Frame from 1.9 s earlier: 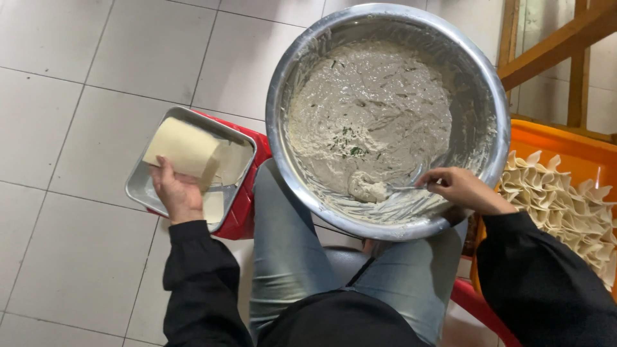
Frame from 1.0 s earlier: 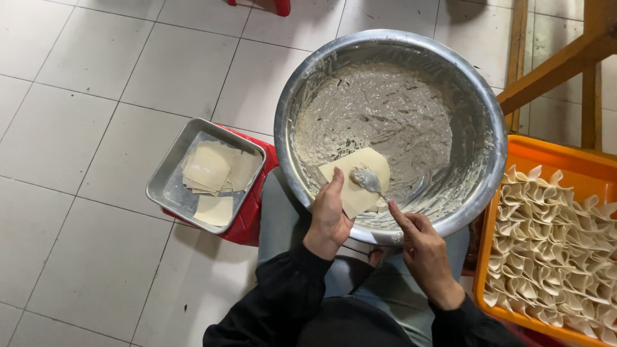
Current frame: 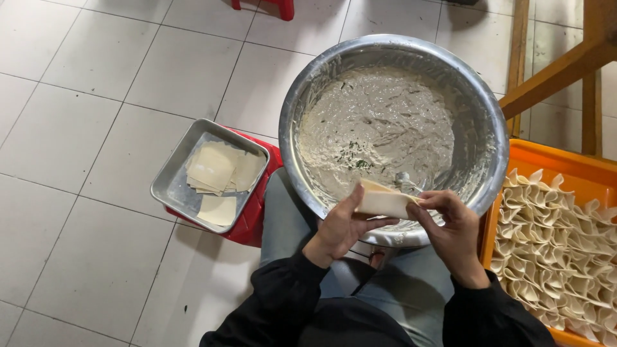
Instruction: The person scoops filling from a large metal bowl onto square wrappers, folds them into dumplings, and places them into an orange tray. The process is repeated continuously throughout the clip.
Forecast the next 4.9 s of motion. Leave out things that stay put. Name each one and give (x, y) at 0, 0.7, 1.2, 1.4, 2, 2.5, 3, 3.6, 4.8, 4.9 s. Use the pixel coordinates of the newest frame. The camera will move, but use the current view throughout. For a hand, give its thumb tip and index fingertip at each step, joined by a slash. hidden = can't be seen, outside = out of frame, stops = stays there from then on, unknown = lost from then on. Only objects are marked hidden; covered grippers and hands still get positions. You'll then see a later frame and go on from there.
metal spoon: (413, 186) (413, 186) (413, 186) (413, 186) (413, 186) (413, 186) (433, 162) (403, 199) (474, 144) (480, 139)
square dumpling wrapper: (386, 201) (413, 222) (426, 241) (445, 245) (578, 195) hidden hidden hidden hidden hidden
square dumpling wrapper: hidden hidden hidden hidden hidden (210, 159) (208, 160) (205, 155) (326, 163) (328, 167)
left hand: (360, 184)/(383, 188) (403, 219)/(400, 198) (418, 238)/(422, 233) (431, 238)/(433, 230) (360, 195)/(359, 190) (231, 167)/(217, 160) (217, 171)/(193, 163) (193, 153)/(187, 151) (306, 156)/(320, 150) (308, 159)/(323, 153)
right hand: (409, 208)/(420, 205) (417, 237)/(426, 231) (436, 251)/(451, 243) (452, 252)/(442, 244) (573, 212)/(566, 195) (449, 197)/(441, 182) (454, 175)/(447, 175) (428, 200)/(413, 203) (468, 168)/(466, 154) (487, 141)/(494, 141)

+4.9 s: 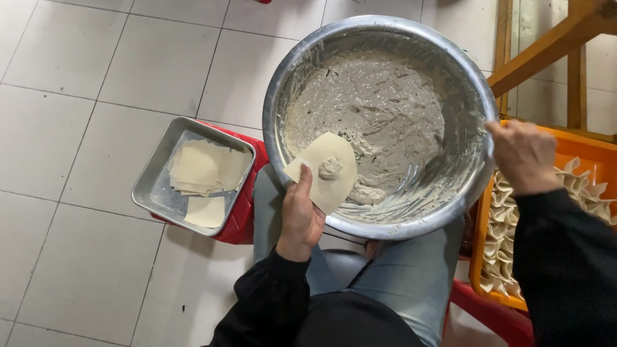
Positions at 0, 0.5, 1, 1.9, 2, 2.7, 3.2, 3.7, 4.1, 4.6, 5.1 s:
metal spoon: (485, 130) (467, 130) (445, 68) (436, 177) (408, 195) (417, 176) (372, 198) (364, 192) (338, 182) (341, 173) (357, 185)
square dumpling wrapper: (325, 172) (304, 175) (301, 177) (295, 176) (296, 178) (293, 176) (271, 175) (267, 174) (262, 172) (322, 172) (314, 170)
left hand: (303, 165)/(318, 155) (283, 171)/(299, 160) (282, 173)/(299, 165) (275, 172)/(292, 163) (276, 174)/(292, 165) (273, 171)/(289, 163) (244, 172)/(260, 163) (240, 171)/(255, 161) (235, 170)/(250, 161) (299, 164)/(317, 156) (296, 163)/(316, 160)
right hand: (490, 131)/(496, 130) (490, 134)/(493, 143) (477, 79)/(459, 68) (460, 174)/(446, 176) (436, 187)/(418, 197) (444, 170)/(426, 177) (384, 201)/(364, 201) (382, 197)/(366, 197) (363, 189)/(346, 183) (375, 208)/(358, 184) (399, 219)/(376, 198)

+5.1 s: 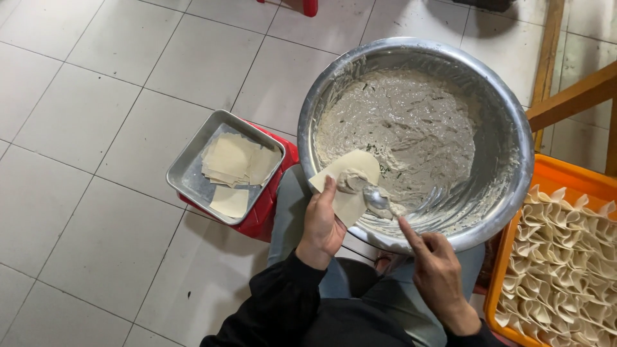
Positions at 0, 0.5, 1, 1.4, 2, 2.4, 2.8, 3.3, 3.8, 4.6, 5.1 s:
metal spoon: (388, 206) (395, 198) (421, 193) (425, 196) (432, 202) (432, 202) (432, 202) (432, 202) (432, 202) (432, 202) (438, 184)
square dumpling wrapper: (347, 185) (359, 195) (365, 197) (382, 210) (401, 217) (412, 217) (439, 235) (444, 255) (545, 224) (605, 206) hidden
left hand: (330, 176)/(350, 176) (345, 183)/(362, 181) (348, 184)/(364, 182) (367, 191)/(387, 182) (380, 196)/(407, 205) (403, 209)/(404, 197) (428, 227)/(424, 209) (439, 249)/(444, 242) (433, 225)/(438, 209) (370, 179)/(369, 171) (249, 151)/(236, 140)
right hand: (425, 248)/(406, 223) (433, 233)/(416, 211) (437, 213)/(426, 200) (416, 227)/(415, 220) (428, 233)/(443, 233) (470, 235)/(469, 225) (442, 254)/(452, 248) (443, 261)/(466, 253) (545, 228)/(543, 221) (612, 208)/(613, 195) (445, 192)/(442, 187)

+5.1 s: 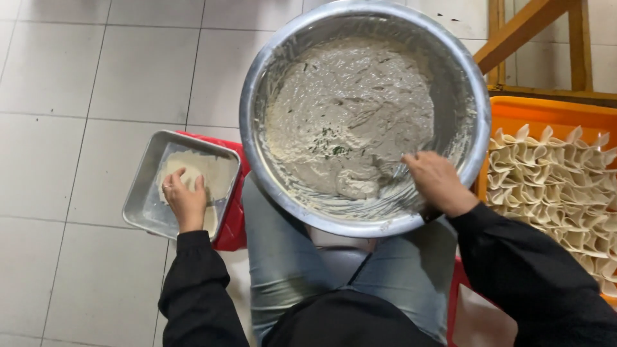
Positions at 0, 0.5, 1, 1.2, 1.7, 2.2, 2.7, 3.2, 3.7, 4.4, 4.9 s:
metal spoon: (403, 169) (388, 181) (371, 190) (385, 180) (369, 194) (355, 183) (365, 180) (372, 178) (381, 176) (391, 173) (391, 173)
square dumpling wrapper: (185, 172) (189, 168) (176, 166) (180, 153) (263, 164) (335, 179) (316, 177) (314, 170) (331, 187) (369, 196) (394, 212)
left hand: (201, 178)/(183, 170) (197, 187)/(168, 183) (168, 171)/(160, 170) (168, 162)/(168, 155) (255, 168)/(257, 156) (314, 172)/(332, 160) (296, 172)/(316, 163) (290, 170)/(305, 156) (310, 172)/(325, 154) (360, 191)/(361, 179) (384, 207)/(367, 197)
right hand: (413, 171)/(410, 167) (413, 179)/(401, 183) (402, 182)/(381, 184) (411, 183)/(395, 181) (399, 185)/(379, 185) (392, 212)/(374, 190) (413, 217)/(384, 192) (402, 195)/(389, 179) (366, 202)/(361, 191) (416, 200)/(408, 190) (402, 226)/(408, 216)

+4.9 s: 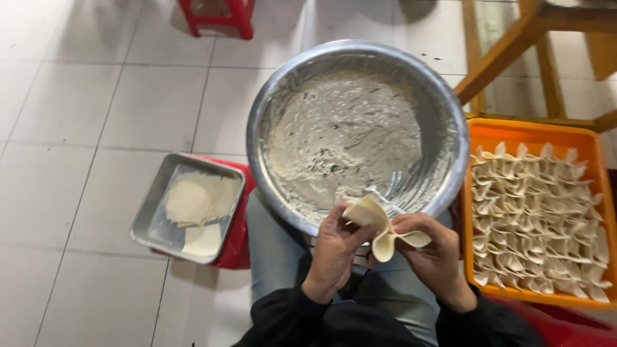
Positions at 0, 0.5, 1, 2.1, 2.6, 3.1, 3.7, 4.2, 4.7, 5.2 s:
metal spoon: (388, 202) (388, 202) (388, 202) (388, 202) (383, 168) (363, 185) (360, 188) (359, 187) (350, 157) (342, 161)
square dumpling wrapper: (384, 228) (411, 246) (604, 152) hidden hidden hidden hidden hidden hidden hidden
square dumpling wrapper: hidden hidden hidden (194, 179) (194, 179) (193, 176) (192, 175) (178, 163) (284, 146) (305, 151)
left hand: (375, 225)/(360, 217) (396, 238)/(396, 221) (361, 195)/(358, 186) (276, 165)/(271, 161) (207, 200)/(187, 194) (202, 193)/(175, 190) (183, 193)/(172, 186) (157, 174)/(152, 176) (282, 145)/(286, 132) (291, 150)/(308, 144)
right hand: (392, 242)/(397, 232) (408, 248)/(407, 241) (611, 159)/(596, 148) (407, 171)/(403, 166) (405, 169)/(396, 167) (385, 186)/(371, 191) (386, 188)/(374, 190) (387, 185)/(372, 188) (380, 173)/(363, 161) (376, 185)/(357, 167)

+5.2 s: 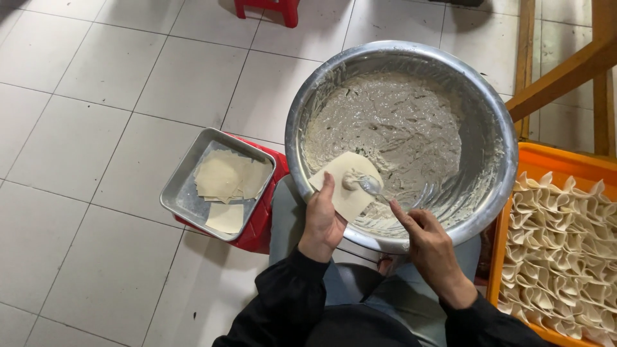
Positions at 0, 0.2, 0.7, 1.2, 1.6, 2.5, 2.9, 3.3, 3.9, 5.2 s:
metal spoon: (380, 195) (394, 189) hidden hidden hidden (408, 201) (408, 201) (408, 201) (400, 179) (383, 193)
square dumpling wrapper: (347, 184) (340, 179) (371, 216) (399, 213) (426, 236) (481, 217) (532, 154) (525, 158) (527, 154) hidden
square dumpling wrapper: hidden hidden hidden hidden hidden (238, 158) (238, 158) (238, 158) (238, 158) (246, 138)
left hand: (328, 174)/(345, 168) (322, 170)/(334, 162) (364, 199)/(383, 192) (395, 208)/(392, 197) (416, 225)/(415, 219) (427, 231)/(426, 212) (401, 209)/(398, 198) (371, 189)/(370, 179) (235, 167)/(218, 160) (232, 141)/(232, 132)
right hand: (411, 225)/(395, 204) (421, 217)/(404, 194) (396, 221)/(399, 211) (421, 236)/(435, 227) (433, 247)/(437, 233) (467, 230)/(473, 215) (533, 169)/(527, 154) (529, 180)/(515, 161) (423, 192)/(410, 186) (420, 197)/(395, 198)

